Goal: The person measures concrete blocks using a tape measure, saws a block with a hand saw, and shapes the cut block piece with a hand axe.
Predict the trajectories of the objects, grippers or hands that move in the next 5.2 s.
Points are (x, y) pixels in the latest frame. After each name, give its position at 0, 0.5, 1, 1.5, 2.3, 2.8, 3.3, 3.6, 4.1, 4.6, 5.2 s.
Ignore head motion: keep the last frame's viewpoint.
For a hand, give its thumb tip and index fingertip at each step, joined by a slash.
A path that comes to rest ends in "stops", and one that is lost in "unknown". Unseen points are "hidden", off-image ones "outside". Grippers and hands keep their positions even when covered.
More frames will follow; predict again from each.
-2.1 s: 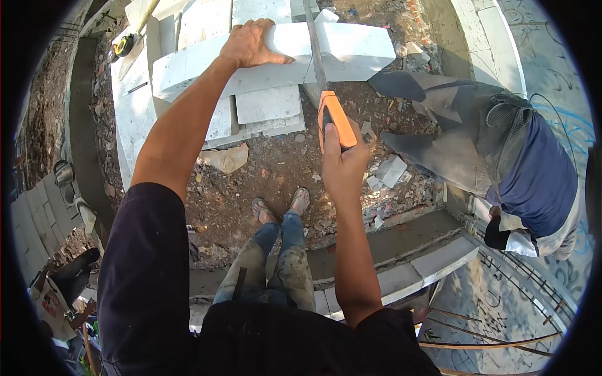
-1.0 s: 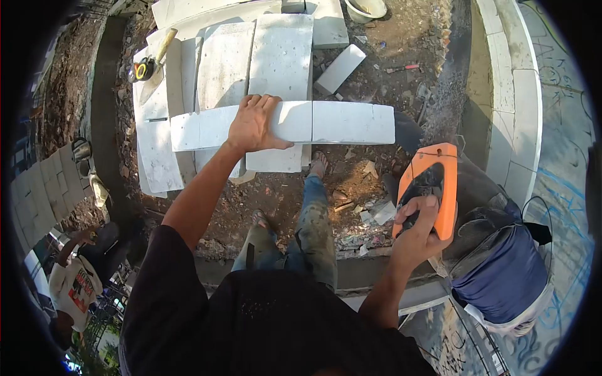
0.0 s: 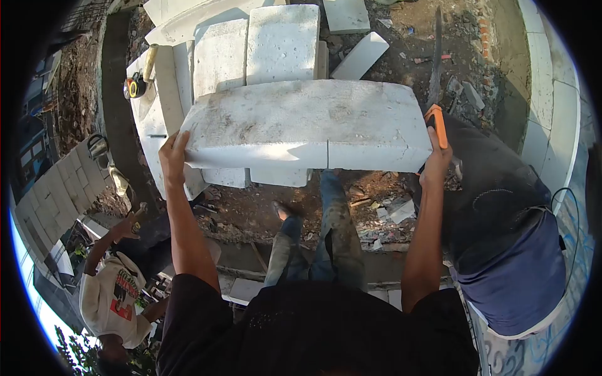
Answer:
hand saw with orange handle: (435, 102) (420, 133) (345, 212) (326, 211) (323, 210) (322, 212) (325, 205) (325, 213) (326, 208) (324, 219) (326, 217)
long white concrete block: (303, 125) (304, 141) (301, 140) (306, 137) (305, 135) (306, 135) (307, 139) (308, 134) stops
left hand: (186, 133)/(183, 130) (207, 147)/(199, 143) (323, 113)/(308, 96) (327, 108)/(311, 96) (329, 109)/(312, 93) (331, 112)/(311, 90) (309, 104)/(318, 101) (330, 112)/(311, 92) (322, 102)/(310, 89) (320, 103)/(311, 92) (320, 104)/(311, 94)
right hand: (428, 127)/(424, 128) (405, 157)/(403, 167) (339, 250)/(355, 238) (319, 241)/(332, 228) (315, 241)/(327, 230) (317, 241)/(329, 230) (317, 239)/(328, 226) (320, 245)/(330, 234) (319, 238)/(330, 226) (320, 247)/(328, 238) (319, 249)/(330, 238)

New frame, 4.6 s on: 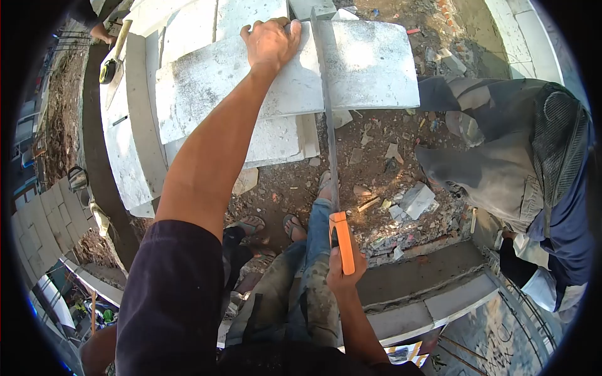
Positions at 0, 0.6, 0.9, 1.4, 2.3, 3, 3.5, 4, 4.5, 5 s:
hand saw with orange handle: (334, 179) (334, 181) (333, 160) (415, 132) (411, 47) (413, 12) outside (338, 56) (345, 88) (351, 151)
long white concrete block: (287, 73) (286, 73) (287, 73) (287, 72) (282, 60) (261, 19) outside (252, 32) (256, 34) (256, 35)
left hand: (297, 25)/(286, 25) (298, 27)/(286, 27) (297, 24)/(285, 26) (295, 21)/(283, 25) (171, 66)/(158, 100) (130, 98)/(135, 108) (221, 10)/(190, 11) (252, 10)/(225, 23) (253, 12)/(226, 28) (254, 14)/(227, 24)
right hand: (336, 227)/(345, 208) (336, 234)/(349, 211) (335, 217)/(348, 191) (431, 184)/(440, 152) (400, 23)/(406, 39) outside/(413, 5) outside (359, 41)/(375, 25) (371, 145)/(384, 101) (369, 216)/(377, 182)

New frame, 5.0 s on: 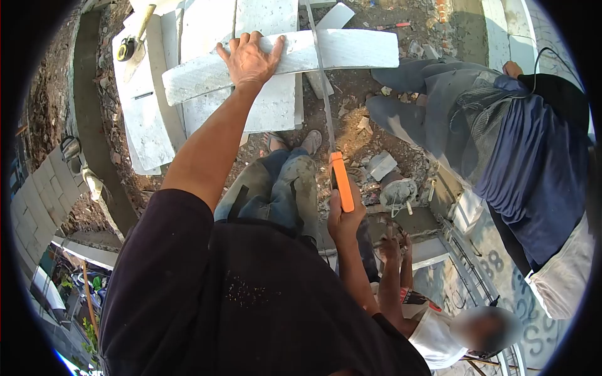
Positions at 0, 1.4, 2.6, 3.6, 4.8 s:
hand saw with orange handle: (331, 136) outside (218, 15) stops
long white concrete block: (280, 55) (252, 57) (280, 81) (268, 89) (238, 107)
left hand: (282, 41)/(257, 38) (278, 40)/(256, 39) (171, 100)/(190, 108) (162, 109)/(167, 111) (178, 120)/(185, 122)
right hand: (337, 176)/(342, 162) (264, 15)/outside (378, 62)/(369, 74) (365, 78)/(354, 79) outside

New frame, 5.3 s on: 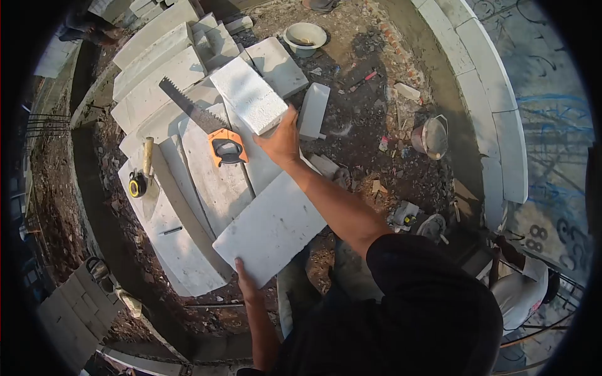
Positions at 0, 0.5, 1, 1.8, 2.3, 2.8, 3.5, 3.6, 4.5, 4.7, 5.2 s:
long white concrete block: (273, 226) (284, 220) (339, 220) (431, 181) (431, 181) (431, 181) (431, 181) (431, 181) (432, 180) (435, 180) (516, 197)
left hand: (240, 258)/(246, 250) (241, 261)/(250, 255) (337, 277)/(306, 261) (342, 245)/(319, 250) (344, 277)/(327, 273) (307, 288)/(299, 285) (433, 214)/(423, 200) (458, 202)/(453, 186) (436, 189)/(441, 173) (441, 189)/(444, 174) (528, 202)/(530, 189)
right hand: (256, 136)/(286, 104) (313, 219)/(340, 211) (354, 226)/(355, 224) (438, 174)/(442, 189) (392, 197)/(391, 206) (369, 263)/(378, 255) (418, 248)/(412, 250) (422, 244)/(416, 243) (445, 203)/(443, 215) (444, 202)/(441, 213) (449, 231)/(439, 242)

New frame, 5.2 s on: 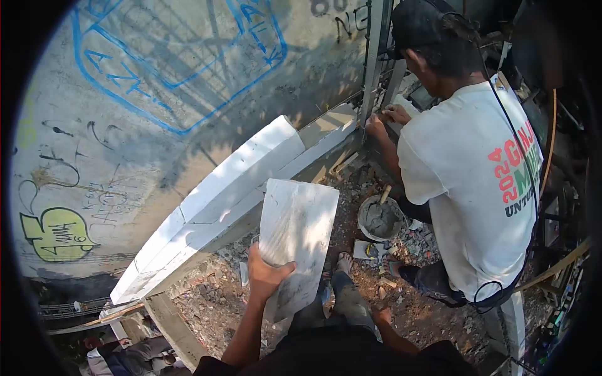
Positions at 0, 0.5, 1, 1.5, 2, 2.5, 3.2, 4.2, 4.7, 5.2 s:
long white concrete block: (294, 244) (280, 88) (312, 65) (315, 70) (321, 71) (308, 60) (294, 137) (396, 351) outside (291, 363)
left hand: (292, 264)/(267, 244) (272, 96)/(245, 80) (308, 57)/(290, 45) (313, 65)/(296, 51) (319, 70)/(304, 53) (308, 56)/(293, 38) (273, 151)/(285, 107) (389, 360)/(415, 362) outside (298, 370)/outside
right hand: (369, 307)/(383, 301) (385, 284)/(394, 281) (381, 295)/(388, 302) (375, 302)/(379, 312) (381, 303)/(384, 314) (388, 302)/(392, 313) (365, 302)/(371, 313) (283, 354)/(279, 349) (299, 280)/(302, 277) (322, 313)/(321, 306)

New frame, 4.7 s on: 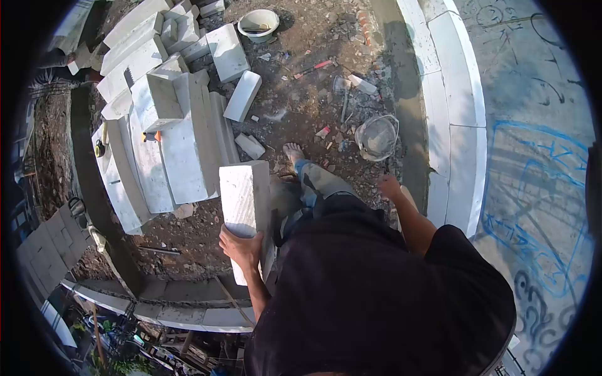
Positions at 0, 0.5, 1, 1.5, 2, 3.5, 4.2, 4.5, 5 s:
long white concrete block: (246, 214) (286, 120) (314, 97) (314, 102) stops
hand axe: (344, 96) (344, 96) (344, 96) (346, 91) (360, 106) (344, 105) (367, 99) (348, 101) (358, 96)
left hand: (258, 234)/(223, 226) (285, 140)/(270, 111) (308, 108)/(309, 88) (310, 110)/(311, 91) (313, 111)/(312, 91) stops
right hand: (378, 180)/(377, 180) (344, 192)/(347, 189) (359, 120)/(360, 121) (345, 101)/(349, 101) (355, 110)/(354, 113) (344, 111)/(346, 114) (356, 104)/(354, 107) (346, 107)/(346, 113) (350, 105)/(350, 110)

